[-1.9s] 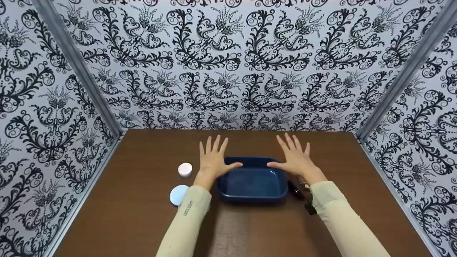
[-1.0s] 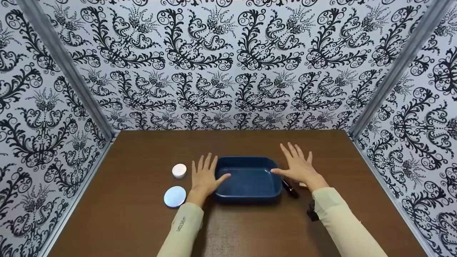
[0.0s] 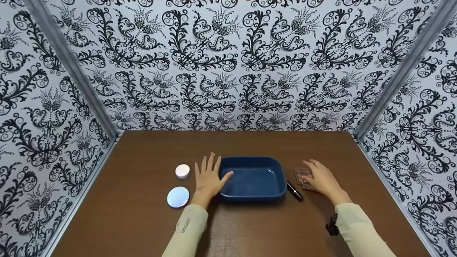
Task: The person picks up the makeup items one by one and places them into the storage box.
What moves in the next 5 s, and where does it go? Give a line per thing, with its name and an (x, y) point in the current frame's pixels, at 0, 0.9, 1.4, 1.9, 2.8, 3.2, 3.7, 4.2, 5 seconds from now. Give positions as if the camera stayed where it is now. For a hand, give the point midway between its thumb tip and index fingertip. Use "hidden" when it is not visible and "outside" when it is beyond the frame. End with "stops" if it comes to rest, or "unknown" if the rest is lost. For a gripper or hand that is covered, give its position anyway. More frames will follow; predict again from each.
square eyeshadow palette: (304, 178) (304, 175) (303, 175) (303, 171) (306, 162) (305, 161) (305, 160) (302, 157) (289, 155)
right hand: (305, 171) (306, 181) (308, 176) (308, 173) (315, 165) (313, 163) (313, 162) (310, 160) (297, 157)

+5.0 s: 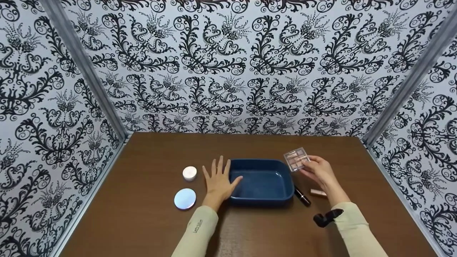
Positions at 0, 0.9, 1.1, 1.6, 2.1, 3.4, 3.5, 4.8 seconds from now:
square eyeshadow palette: (297, 159) (287, 162) (286, 164) (283, 167) (276, 171) (257, 171) (255, 171) (242, 176)
right hand: (305, 161) (295, 160) (294, 161) (288, 162) (280, 170) (265, 172) (263, 171) (250, 175)

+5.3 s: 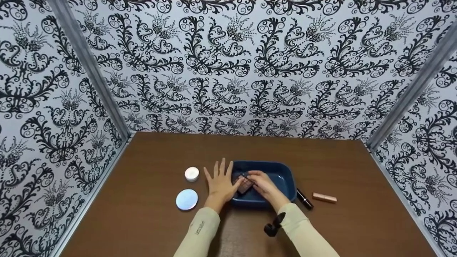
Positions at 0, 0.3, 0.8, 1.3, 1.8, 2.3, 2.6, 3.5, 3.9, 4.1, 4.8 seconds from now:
right hand: (250, 178) (249, 176) (248, 174) (250, 172) (253, 171) (254, 172) (255, 173) (258, 175) (261, 175) (262, 175) (276, 175)

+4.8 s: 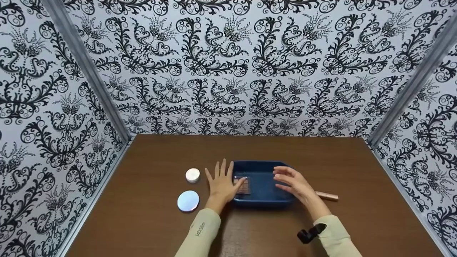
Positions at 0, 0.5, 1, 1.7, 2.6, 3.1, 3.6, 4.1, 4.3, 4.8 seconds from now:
black mascara tube: (306, 197) (306, 197) (306, 197) (306, 197) (306, 197) (306, 197) (306, 197) (305, 191) (305, 188) (302, 179)
right hand: (276, 174) (288, 175) (302, 179) (309, 188) (309, 199) (307, 201) (307, 201) (308, 195) (309, 192) (307, 183)

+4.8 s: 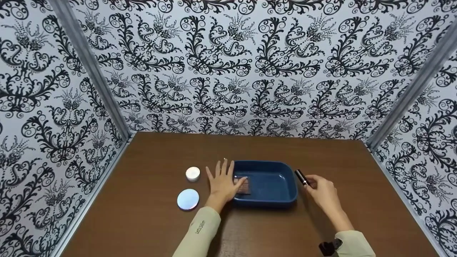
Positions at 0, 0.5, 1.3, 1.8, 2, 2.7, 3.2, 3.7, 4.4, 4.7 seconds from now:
black mascara tube: (303, 179) (287, 174) (262, 184) (257, 186) (256, 185) stops
right hand: (307, 184) (290, 178) (265, 187) (259, 189) (259, 190) (256, 189) (255, 190) (256, 189) (259, 188) (263, 186)

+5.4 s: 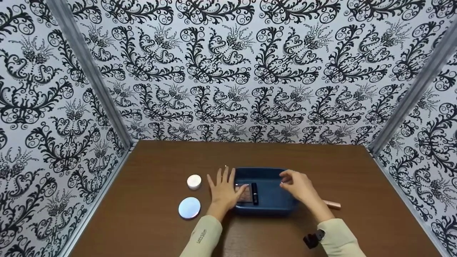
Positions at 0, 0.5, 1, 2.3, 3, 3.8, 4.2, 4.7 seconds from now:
rose gold lipstick tube: (331, 204) (331, 204) (331, 204) (327, 203) (328, 203) (326, 199) (325, 196) (319, 192)
right hand: (281, 183) (299, 184) (320, 192) (334, 208) (334, 209) (334, 206) (333, 204) (327, 199)

